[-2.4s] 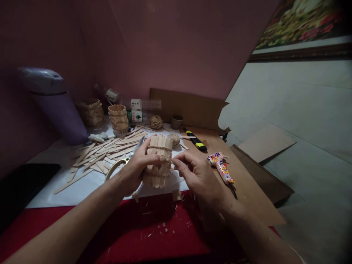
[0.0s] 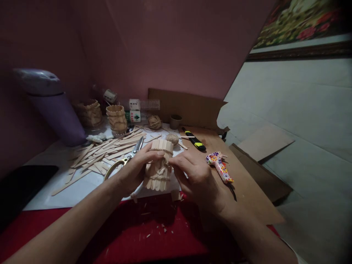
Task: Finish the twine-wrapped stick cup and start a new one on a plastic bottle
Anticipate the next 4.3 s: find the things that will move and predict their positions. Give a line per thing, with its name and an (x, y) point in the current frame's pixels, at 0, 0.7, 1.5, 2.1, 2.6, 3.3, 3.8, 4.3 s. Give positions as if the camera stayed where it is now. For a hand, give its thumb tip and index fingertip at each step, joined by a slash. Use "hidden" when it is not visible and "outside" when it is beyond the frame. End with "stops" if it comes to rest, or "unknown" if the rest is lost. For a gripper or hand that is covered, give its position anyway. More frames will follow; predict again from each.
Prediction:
left hand: (165, 154)/(166, 148) (167, 154)/(167, 146) (167, 164)/(168, 143) (168, 166)/(170, 147) (167, 165)/(169, 147) (168, 164)/(157, 133) (167, 163)/(155, 127) (167, 162)/(163, 136)
right hand: (174, 167)/(166, 165) (175, 168)/(169, 167) (174, 166)/(169, 169) (174, 164)/(170, 168) (176, 167)/(173, 168) (168, 166)/(171, 177) (169, 169)/(170, 175) (176, 163)/(172, 167)

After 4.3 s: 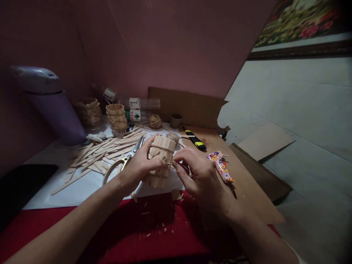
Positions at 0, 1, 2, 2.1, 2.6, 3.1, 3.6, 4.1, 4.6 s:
left hand: (167, 161)/(163, 135) (167, 162)/(165, 137) (170, 157)/(172, 141) (172, 160)/(172, 141) (172, 166)/(169, 142) (169, 164)/(169, 143) (169, 162)/(168, 143) (169, 161)/(168, 141) (171, 163)/(169, 144)

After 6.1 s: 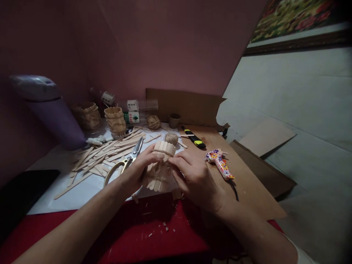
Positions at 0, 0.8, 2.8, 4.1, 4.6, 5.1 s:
twine-wrapped popsicle stick cup: (161, 166) (161, 168) (154, 158) (152, 160) (154, 162) (155, 164)
floral hot glue gun: (220, 163) (220, 163) (219, 160) hidden (227, 154) hidden
left hand: (165, 154)/(168, 148) (169, 162)/(168, 150) (154, 152)/(158, 148) (157, 153)/(156, 148) (159, 155)/(159, 151) (161, 157)/(161, 152)
right hand: (174, 166)/(167, 166) (173, 166)/(167, 166) (214, 164)/(219, 161) unknown

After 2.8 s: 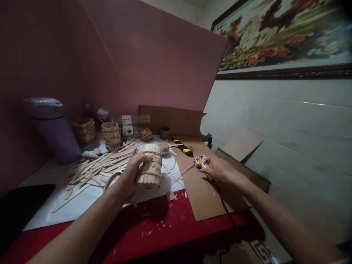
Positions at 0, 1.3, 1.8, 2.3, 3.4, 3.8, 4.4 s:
twine-wrapped popsicle stick cup: (151, 164) (150, 165) (151, 167) (152, 168) (162, 207) (168, 223) (157, 196)
floral hot glue gun: (203, 164) hidden (208, 157) hidden (202, 166) stops
gold-handled scissors: (121, 171) (121, 171) (121, 171) (121, 171) (121, 171) (121, 179) (161, 132)
left hand: (151, 159)/(154, 156) (154, 159)/(152, 155) (155, 160)/(154, 158) (157, 162)/(156, 159) (162, 204)/(184, 184) (167, 230)/(189, 202) (159, 190)/(177, 174)

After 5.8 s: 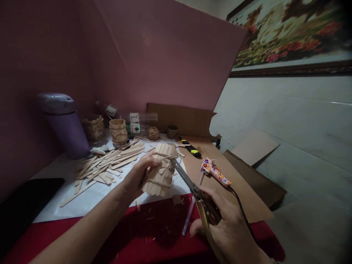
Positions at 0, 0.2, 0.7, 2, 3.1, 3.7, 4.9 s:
twine-wrapped popsicle stick cup: (161, 170) (162, 172) (163, 175) (157, 166) (161, 173) (163, 175) (163, 177)
gold-handled scissors: (198, 197) (196, 193) (194, 189) (197, 167) (148, 151) stops
left hand: (162, 162)/(168, 153) (164, 164)/(168, 159) (166, 167)/(170, 160) (159, 158)/(163, 150) (167, 166)/(172, 154) (171, 167)/(173, 157) (171, 167)/(172, 159)
right hand: (186, 218)/(194, 191) (181, 217)/(192, 189) (182, 210)/(194, 181) (189, 174)/(192, 172) (175, 167)/(170, 167) (176, 168)/(174, 171) (177, 170)/(172, 171)

